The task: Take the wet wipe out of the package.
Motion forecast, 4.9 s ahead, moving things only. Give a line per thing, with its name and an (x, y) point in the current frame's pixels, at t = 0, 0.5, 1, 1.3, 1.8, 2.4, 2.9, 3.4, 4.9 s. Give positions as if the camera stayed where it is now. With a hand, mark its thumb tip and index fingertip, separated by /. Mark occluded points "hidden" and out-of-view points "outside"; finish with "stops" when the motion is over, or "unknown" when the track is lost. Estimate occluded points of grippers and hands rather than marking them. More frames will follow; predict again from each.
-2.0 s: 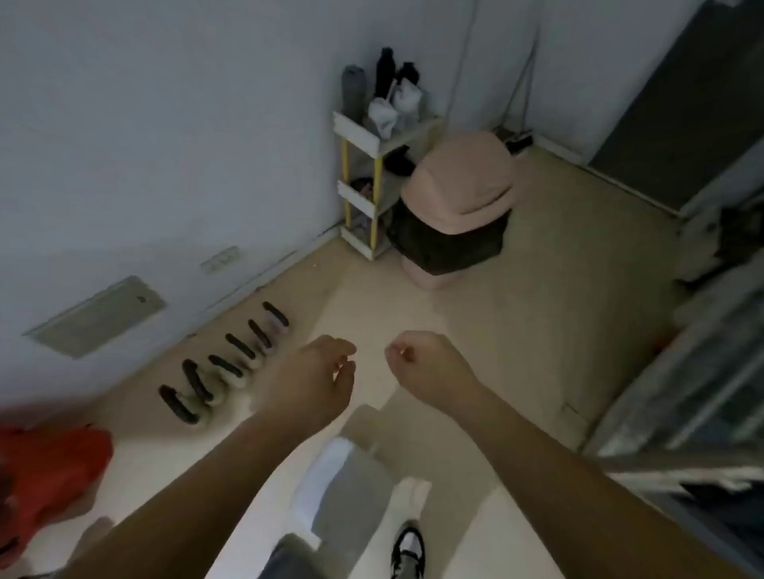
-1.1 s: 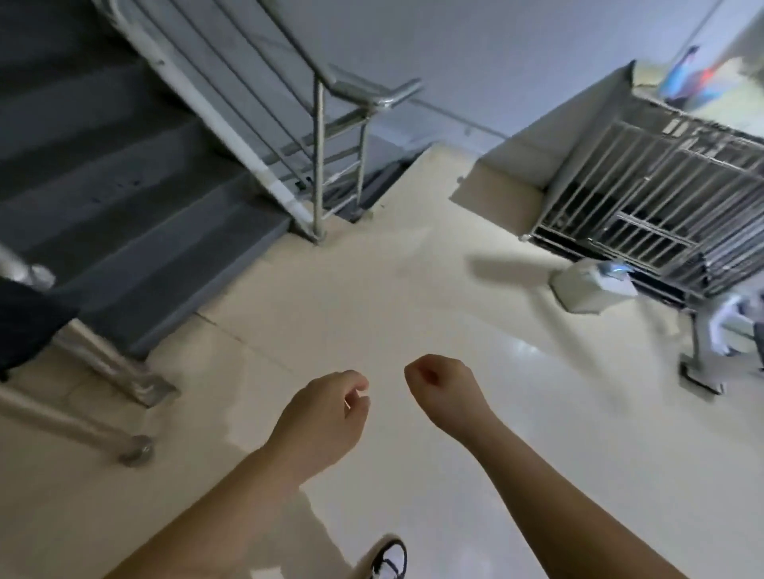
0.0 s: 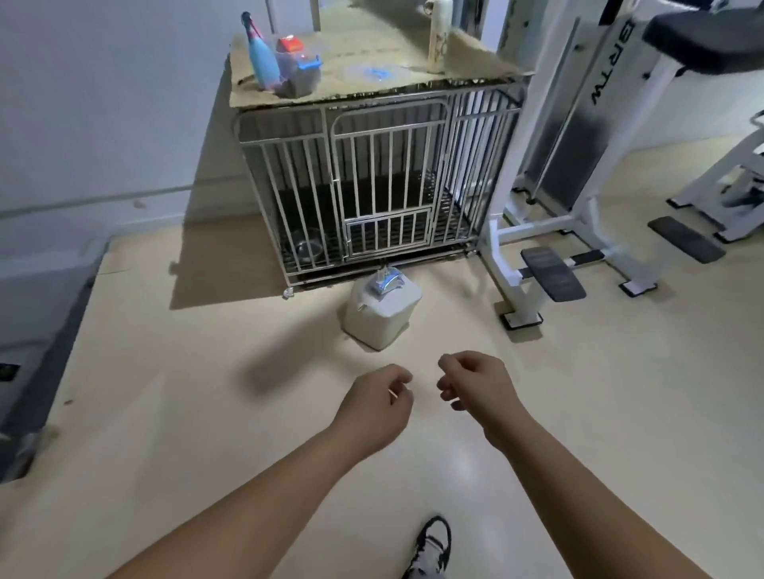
left hand: (407, 388)/(413, 379) (399, 261)/(402, 259) (389, 273)/(388, 261) (386, 286)/(387, 283) (389, 286)/(385, 288) (390, 281)/(392, 284) (390, 280)/(389, 287) (389, 276)/(389, 283) (390, 276)/(390, 278)
right hand: (447, 365)/(445, 382) (425, 242)/(422, 251) (407, 268)/(404, 268) (398, 275)/(398, 273) (398, 280)/(392, 283) (397, 276)/(389, 275) (396, 274)/(389, 277) (401, 275)/(395, 277) (402, 278)/(396, 279)

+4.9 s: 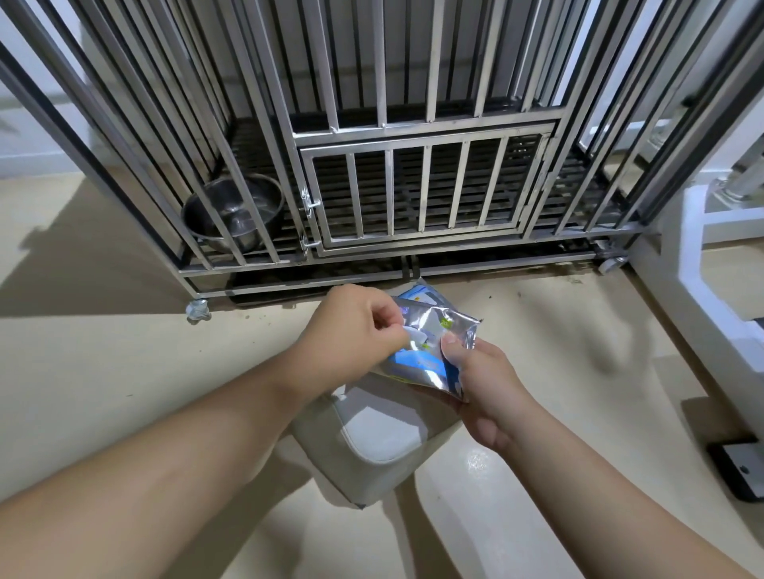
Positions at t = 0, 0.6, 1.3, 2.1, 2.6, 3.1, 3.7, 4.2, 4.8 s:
silver and blue wet wipe package: (427, 346) (422, 348) (420, 347) (410, 362) (422, 372) (391, 390) (391, 381) (390, 388) hidden
white wet wipe: hidden hidden hidden hidden hidden (395, 321) (365, 335) (342, 331) hidden
left hand: (397, 333)/(399, 338) (403, 342)/(413, 339) (402, 332)/(403, 336) (403, 308)/(405, 312) (418, 329)/(418, 328) (381, 250)/(381, 256) (359, 276)/(362, 283) (339, 213)/(342, 228) unknown
right hand: (444, 338)/(423, 335) (429, 336)/(412, 336) (430, 336)/(426, 351) (413, 340)/(424, 358) (389, 387)/(399, 359) (387, 397)/(406, 395) (374, 403)/(395, 358) (335, 312)/(354, 329) unknown

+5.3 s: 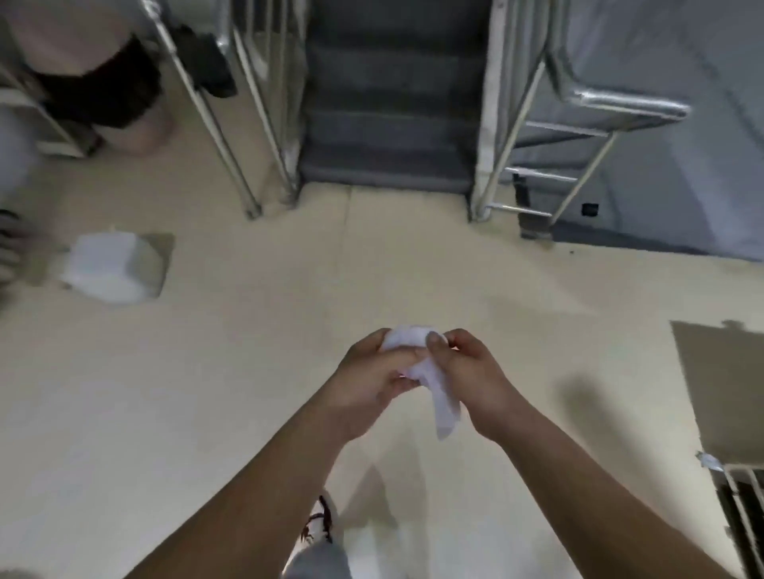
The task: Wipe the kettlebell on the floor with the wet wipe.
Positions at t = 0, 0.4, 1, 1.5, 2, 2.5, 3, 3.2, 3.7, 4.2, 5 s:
white wet wipe: (427, 368) (156, 258) (30, 164) outside outside outside outside outside outside outside outside
left hand: (419, 357)/(431, 346) (134, 247)/(154, 240) outside/(19, 146) outside outside outside outside outside outside outside outside
right hand: (429, 336)/(431, 354) (159, 232)/(165, 243) (19, 144)/(31, 157) outside outside outside outside outside outside outside outside

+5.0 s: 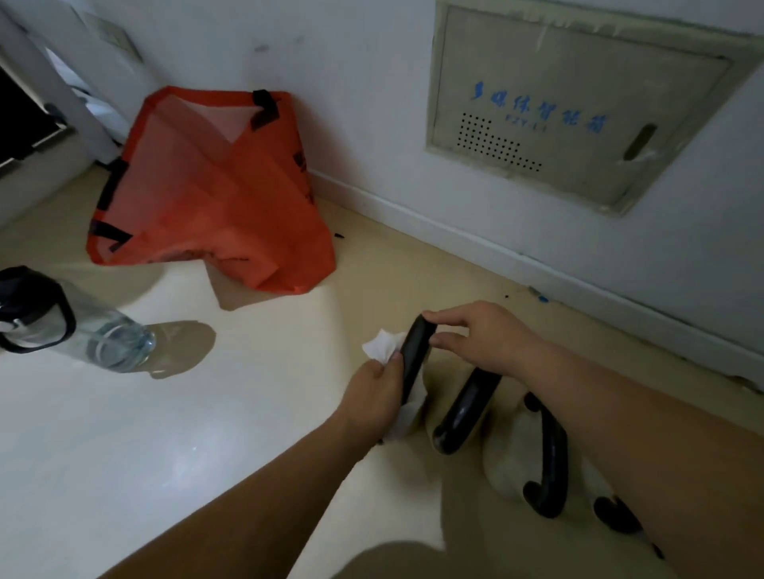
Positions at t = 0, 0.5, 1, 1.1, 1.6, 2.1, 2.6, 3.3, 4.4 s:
white wet wipe: (394, 368) (432, 341) (418, 333) (419, 345) (389, 385) (407, 346) (402, 358) (399, 345) (408, 332)
left hand: (393, 348)/(409, 378) (442, 332)/(438, 316) (419, 342)/(397, 309) (431, 335)/(414, 310) (374, 425)/(377, 361) (428, 373)/(395, 317) (399, 350)/(388, 342) (394, 369)/(382, 326) (403, 359)/(392, 311)
right hand: (427, 338)/(420, 315) (429, 321)/(425, 323) (416, 316)/(409, 307) (417, 309)/(412, 304) (405, 342)/(407, 315) (405, 326)/(407, 312) (405, 334)/(408, 311) (405, 333)/(406, 316) (427, 309)/(416, 295)

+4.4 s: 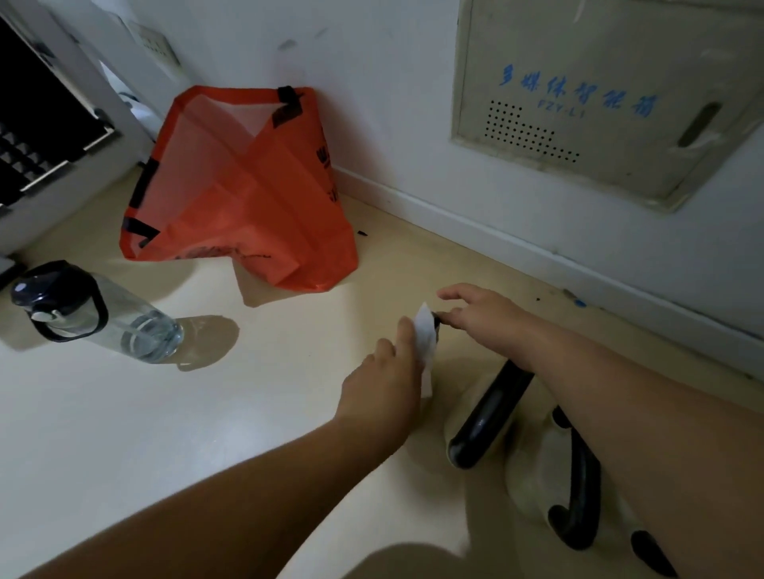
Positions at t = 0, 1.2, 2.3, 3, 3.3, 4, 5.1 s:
white wet wipe: (425, 334) (416, 381) (412, 390) (347, 354) (338, 315) (351, 280) (325, 279)
pale green kettlebell with black handle: (430, 364) (430, 364) (385, 402) (366, 383) (354, 362) (354, 341) (353, 338)
left hand: (419, 363)/(408, 312) (430, 330)/(429, 321) (427, 341)/(426, 360) (346, 367)/(341, 358) (338, 319)/(329, 307) (347, 302)/(348, 278) (320, 274)/(340, 299)
right hand: (446, 311)/(436, 296) (463, 331)/(443, 309) (407, 311)/(416, 304) (382, 316)/(391, 315) (376, 308)/(396, 311) (390, 291)/(405, 305) (393, 290)/(405, 303)

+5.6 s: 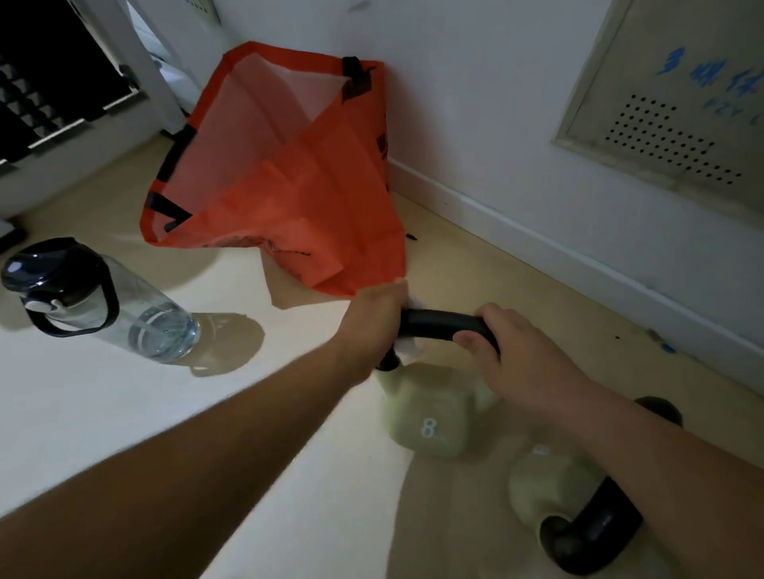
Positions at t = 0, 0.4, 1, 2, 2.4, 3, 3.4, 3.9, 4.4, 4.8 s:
white wet wipe: (408, 339) (409, 295) (378, 309) (411, 307) (441, 353) (445, 372) (394, 264) (468, 322) (480, 401) (455, 410)
pale green kettlebell with black handle: (433, 396) (433, 391) (441, 388) (470, 374) (449, 398) (450, 414) (435, 395) (446, 417) (478, 412) (482, 411)
left hand: (404, 286)/(423, 316) (389, 271)/(422, 294) (380, 308)/(395, 302) (437, 300)/(436, 286) (398, 311)/(421, 309) (409, 337)/(444, 340) (430, 275)/(442, 272) (469, 318)/(460, 353) (479, 409)/(469, 342) (478, 481)/(477, 404)
right hand: (459, 330)/(473, 337) (464, 326)/(477, 336) (468, 315)/(485, 335) (492, 358)/(502, 343) (477, 367)/(463, 329) (475, 378)/(464, 290) (476, 369)/(445, 295) (479, 372)/(464, 287) (485, 379)/(471, 299) (496, 385)/(471, 345)

